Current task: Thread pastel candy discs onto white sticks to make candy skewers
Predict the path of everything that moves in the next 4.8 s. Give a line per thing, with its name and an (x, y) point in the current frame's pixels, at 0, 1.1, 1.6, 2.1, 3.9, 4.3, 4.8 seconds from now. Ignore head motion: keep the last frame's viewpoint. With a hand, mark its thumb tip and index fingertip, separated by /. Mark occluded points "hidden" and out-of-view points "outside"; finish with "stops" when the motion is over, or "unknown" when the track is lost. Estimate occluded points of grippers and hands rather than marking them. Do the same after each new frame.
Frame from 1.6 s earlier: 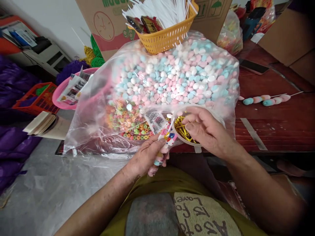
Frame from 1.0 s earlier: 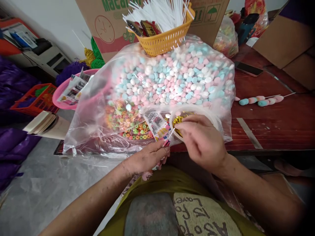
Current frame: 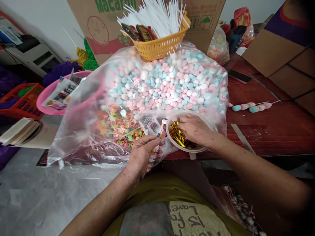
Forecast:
wrapped pastel candy skewer: (155, 152) (154, 166) (147, 158) (134, 155) hidden hidden hidden
clear printed candy wrapper: hidden hidden hidden hidden (153, 132) (166, 120) (192, 118)
left hand: (163, 138)/(161, 142) (161, 152)/(160, 158) (150, 143)/(142, 136) (79, 144)/(126, 149) (157, 122)/(157, 123) (166, 126)/(167, 119) (191, 124)/(186, 124)
right hand: (182, 128)/(181, 134) (163, 155)/(159, 157) (157, 142)/(159, 152) (135, 164)/(137, 170) unknown

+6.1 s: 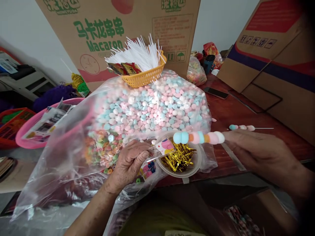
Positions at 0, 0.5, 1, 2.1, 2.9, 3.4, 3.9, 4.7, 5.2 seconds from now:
pastel candy skewer: (199, 138) (192, 153) (173, 167) (154, 180) (148, 202) (142, 217) (136, 235) (140, 189) (139, 195)
clear printed candy wrapper: (160, 148) (164, 161) (164, 167) (151, 181) (155, 191) (145, 210) outside (142, 185) (141, 190)
left hand: (146, 154)/(154, 154) (153, 167)/(159, 162) (169, 184)/(161, 163) (166, 206)/(163, 192) (165, 197)/(161, 205) (162, 195)/(161, 207) (164, 225)/outside (154, 167)/(153, 168) (151, 169)/(150, 172)
right hand: (233, 143)/(222, 140) (223, 155)/(210, 157) unknown

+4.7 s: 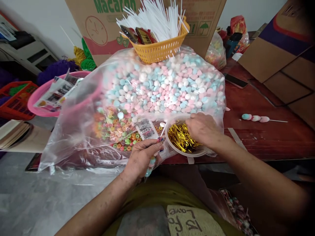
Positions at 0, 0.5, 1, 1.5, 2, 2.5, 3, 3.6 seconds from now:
pastel candy skewer: (152, 161) (151, 165) (154, 163) (155, 167) (153, 166) (148, 177) (147, 180) (151, 191)
clear printed candy wrapper: (153, 158) (152, 162) (155, 160) (155, 166) (153, 164) (149, 175) (147, 178) (151, 191)
gold twist tie: hidden hidden (179, 125) (160, 146) (159, 147) (154, 151) (152, 146) (149, 159)
left hand: (165, 143)/(163, 145) (163, 144)/(160, 148) (165, 141)/(162, 144) (162, 150)/(163, 151) (159, 147)/(159, 158) (159, 159)/(160, 155) (150, 149)/(149, 145) (152, 147)/(151, 161)
right hand: (190, 126)/(188, 129) (186, 126)/(186, 130) (180, 134)/(181, 140) (164, 149)/(167, 158) (163, 149)/(167, 155) (161, 161)/(157, 162) (151, 151)/(164, 160) (152, 163)/(158, 168)

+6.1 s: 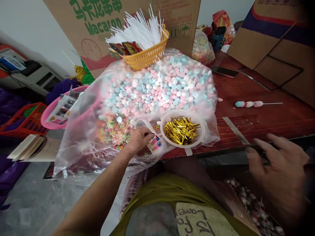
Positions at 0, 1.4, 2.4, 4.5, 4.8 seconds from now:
pastel candy skewer with green ring: (249, 104) (249, 104) (249, 104) hidden (187, 128)
clear printed candy wrapper: (152, 140) (169, 128) (174, 111) (149, 133) (149, 133)
left hand: (155, 136)/(152, 138) (171, 133)/(165, 130) (171, 115)/(171, 123) (136, 138)/(140, 144) (135, 139)/(138, 144)

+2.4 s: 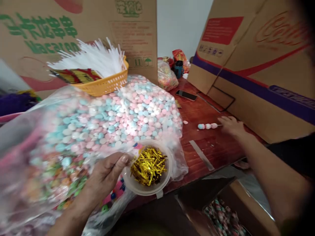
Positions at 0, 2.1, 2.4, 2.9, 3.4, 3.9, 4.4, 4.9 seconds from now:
pastel candy skewer with green ring: (208, 126) hidden (145, 174) (148, 179) (134, 192) (113, 219) (114, 212) (120, 204)
clear printed candy wrapper: (132, 152) (85, 206) (86, 205) (88, 208) (104, 212) (98, 234) outside (101, 217)
left hand: (127, 161)/(129, 168) (57, 226)/(68, 228) (56, 225)/(66, 229) (62, 223)/(69, 231) outside/(110, 202) outside outside outside/(98, 217)

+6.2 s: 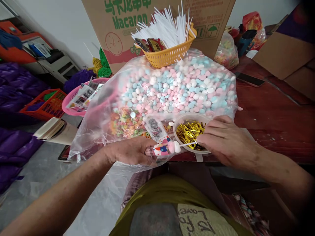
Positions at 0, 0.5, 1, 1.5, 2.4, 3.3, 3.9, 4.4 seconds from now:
pastel candy skewer with green ring: (157, 150) (164, 150) (160, 165) (165, 168) (171, 169) (161, 152) (179, 143) (175, 141)
clear printed candy wrapper: (157, 151) (167, 149) (167, 156) (166, 164) (171, 169) (163, 147) (180, 142) (175, 140)
left hand: (159, 164)/(159, 161) (176, 162)/(171, 154) (172, 160)/(176, 163) (172, 148)/(173, 158) unknown
right hand: (205, 140)/(205, 150) (185, 147)/(188, 152) (193, 141)/(194, 148) (178, 142)/(176, 144) (179, 171)/(178, 173) (199, 126)/(196, 128) (190, 136)/(190, 136) (186, 132)/(186, 137)

